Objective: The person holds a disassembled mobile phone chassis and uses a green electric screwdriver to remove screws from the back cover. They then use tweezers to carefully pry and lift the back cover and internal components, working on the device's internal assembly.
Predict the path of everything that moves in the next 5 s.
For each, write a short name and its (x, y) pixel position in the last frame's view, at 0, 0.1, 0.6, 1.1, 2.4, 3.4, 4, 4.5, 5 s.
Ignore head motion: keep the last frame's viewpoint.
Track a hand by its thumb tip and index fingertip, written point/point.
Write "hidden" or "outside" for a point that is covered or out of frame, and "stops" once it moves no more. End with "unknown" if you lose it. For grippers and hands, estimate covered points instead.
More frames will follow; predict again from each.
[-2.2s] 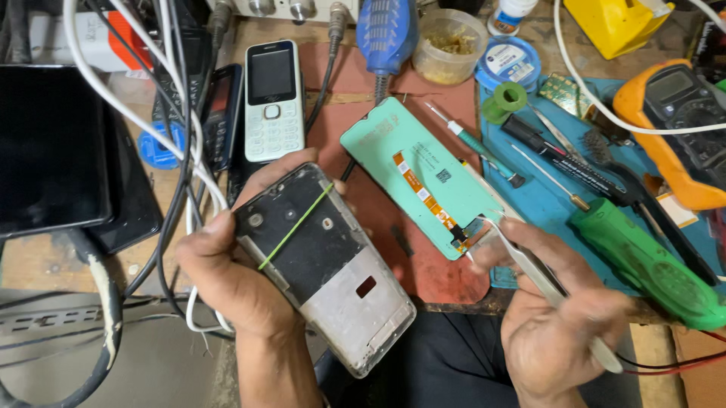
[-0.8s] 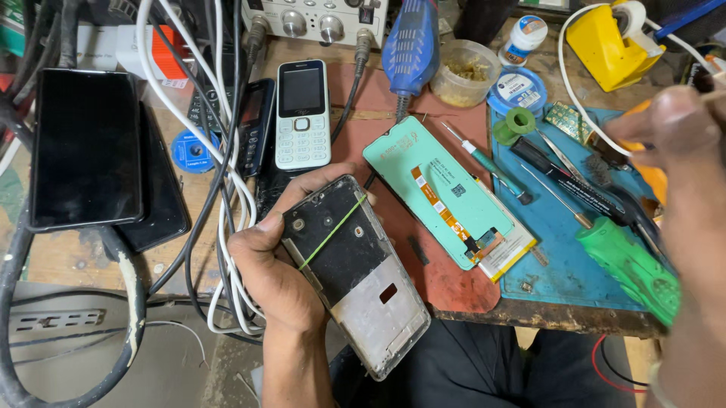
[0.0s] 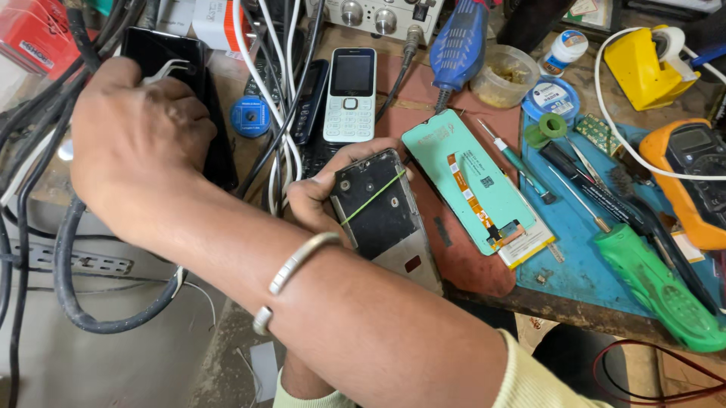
phone chassis with green rubber band: (388, 230) (388, 229) (382, 239) (384, 242) (351, 246) stops
curved metal tweezers: (153, 77) (153, 74) (160, 70) (250, 159) outside outside hidden hidden hidden
large black smartphone: (168, 62) (170, 62) (168, 70) (150, 149) outside outside stops
left hand: (192, 154)/(204, 136) (162, 142)/(187, 123) (164, 145)/(175, 109) (232, 185)/(289, 140) (276, 174)/(348, 148) (271, 177)/(349, 147) (279, 173)/(358, 144) (278, 173)/(356, 149) (276, 177)/(353, 149)
right hand: (100, 134)/(140, 97) (107, 122)/(146, 88) (226, 140)/(245, 121) (289, 220)/(303, 175) outside (707, 359)/outside (707, 366)/(723, 343) (711, 362)/(722, 331) (711, 392)/outside

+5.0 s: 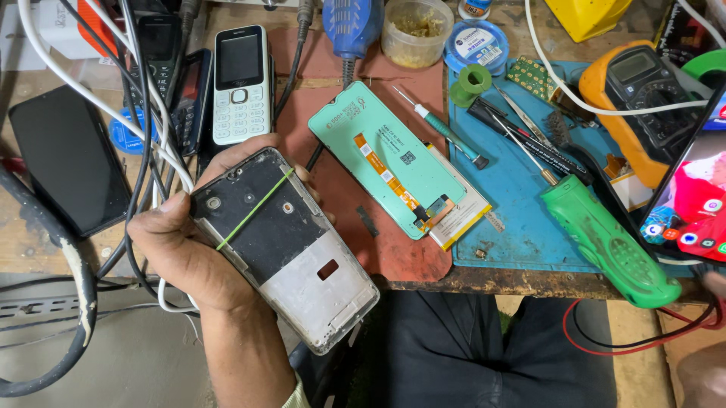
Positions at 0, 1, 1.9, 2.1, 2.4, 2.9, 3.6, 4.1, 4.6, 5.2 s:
phone chassis with green rubber band: (285, 250) (288, 249) (314, 258) (315, 257) (315, 256) (313, 256) (314, 254) (306, 257) (314, 254) (304, 253)
curved metal tweezers: hidden hidden (399, 219) (393, 220) (383, 226) (369, 234) (386, 198) (382, 195) (381, 188) (390, 184)
left hand: (168, 197)/(265, 145) (168, 191)/(266, 141) (232, 190)/(320, 152) (236, 193)/(321, 151) (233, 191)/(320, 152) (232, 194)/(319, 154) (235, 192)/(317, 152) (226, 198)/(311, 156) (227, 194)/(316, 155) (219, 193)/(302, 152)
right hand: (681, 331)/(704, 259) (630, 361)/(658, 334) (353, 187)/(368, 164) (344, 182)/(357, 158) (333, 189)/(342, 163) (324, 202)/(337, 172) (346, 197)/(357, 178) (343, 194)/(352, 179) (349, 192)/(356, 178) (358, 180)/(365, 168)

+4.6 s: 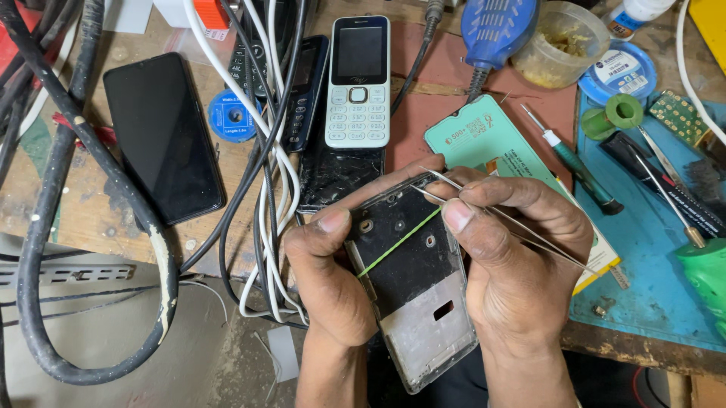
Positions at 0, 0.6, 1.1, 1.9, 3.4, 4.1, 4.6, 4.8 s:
curved metal tweezers: (503, 221) (514, 219) (501, 216) (510, 214) (513, 255) (506, 262) (493, 265) (491, 264)
left hand: (334, 204)/(421, 169) (328, 202)/(411, 164) (323, 194)/(394, 182) (312, 199)/(388, 181) (314, 207)/(400, 135) (306, 226)/(419, 176) stops
right hand: (462, 219)/(472, 204) (472, 207)/(483, 194) (458, 207)/(469, 198) (465, 201)/(474, 189) (453, 230)/(487, 202) (436, 224)/(468, 198) (429, 228)/(454, 199) (424, 233)/(446, 207)

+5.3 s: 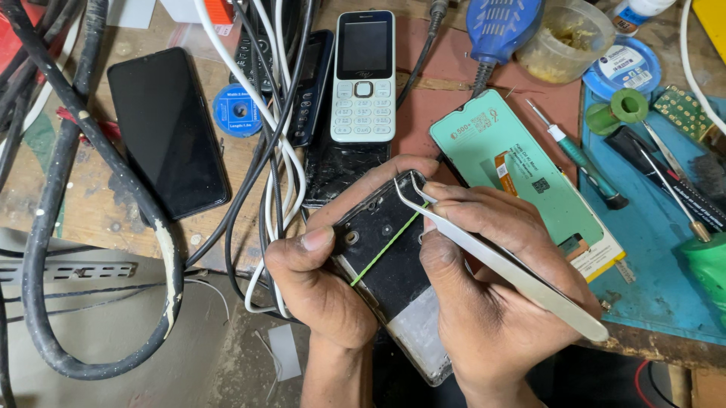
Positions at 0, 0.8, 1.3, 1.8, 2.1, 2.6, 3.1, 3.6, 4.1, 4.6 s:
curved metal tweezers: (497, 262) (502, 252) (483, 267) (482, 265) (491, 262) (487, 264) (485, 271) (499, 266) (513, 261) (495, 263)
right hand: (432, 229)/(455, 202) (437, 224)/(461, 202) (415, 228)/(438, 202) (414, 237)/(436, 212) (428, 230)/(448, 203) (427, 235)/(447, 209) (416, 244)/(440, 218) (430, 227)/(465, 201) (442, 224)/(473, 200) (424, 233)/(448, 208)

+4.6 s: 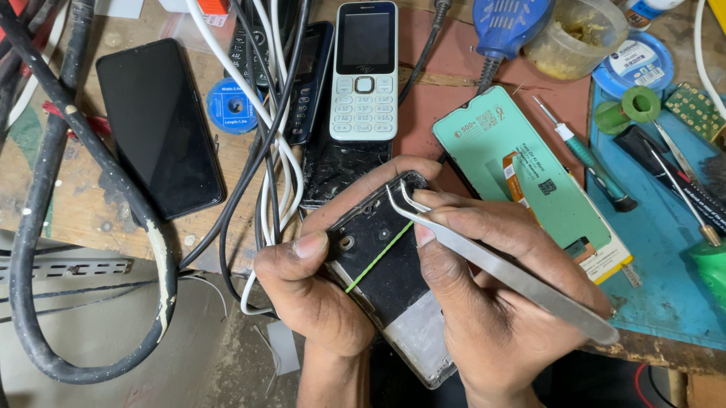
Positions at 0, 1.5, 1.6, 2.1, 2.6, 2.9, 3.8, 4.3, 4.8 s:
phone chassis with green rubber band: (398, 279) (408, 279) (409, 279) (409, 287) (411, 283) (413, 282) (419, 284) (424, 284) (425, 289)
curved metal tweezers: (499, 267) (545, 239) (580, 236) (595, 225) (567, 225) (567, 221) (561, 212) (571, 202) (573, 234)
left hand: (302, 233)/(414, 168) (309, 223)/(414, 154) (309, 225)/(410, 149) (290, 227)/(414, 151) (324, 216)/(417, 142) (331, 212)/(420, 153) (349, 213)/(429, 168) (357, 211)/(432, 169) (356, 204)/(433, 168)
right hand: (426, 235)/(450, 210) (473, 214)/(499, 195) (509, 209)/(530, 194) (560, 217)/(548, 183) (500, 203)/(540, 193) (490, 196)/(533, 190) (492, 192)/(516, 193) (497, 186)/(524, 185) (499, 214)/(521, 212)

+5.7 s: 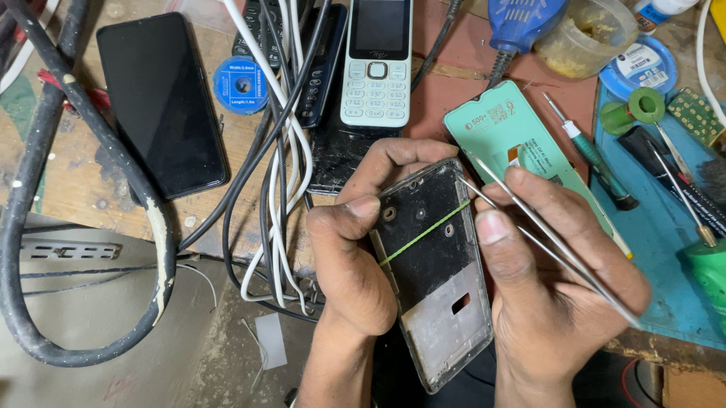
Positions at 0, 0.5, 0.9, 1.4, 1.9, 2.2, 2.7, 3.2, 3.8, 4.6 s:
curved metal tweezers: (552, 241) (562, 237) (557, 245) (538, 258) (550, 253) (540, 259) (542, 257) (548, 235) (540, 259) (541, 271)
left hand: (368, 190)/(442, 160) (366, 191)/(440, 152) (368, 192)/(447, 150) (370, 200)/(456, 162) (372, 201)/(463, 167) (374, 196)/(457, 163) (360, 187)/(453, 158) (365, 184)/(457, 158) (375, 193)/(462, 166) (363, 183)/(456, 150)
right hand: (489, 216)/(520, 182) (503, 207)/(530, 177) (511, 207)/(530, 194) (493, 214)/(509, 212) (504, 214)/(522, 204) (499, 228)/(517, 212) (502, 231)/(522, 219) (496, 203)/(515, 192) (493, 212)/(510, 212) (496, 232)/(511, 226)

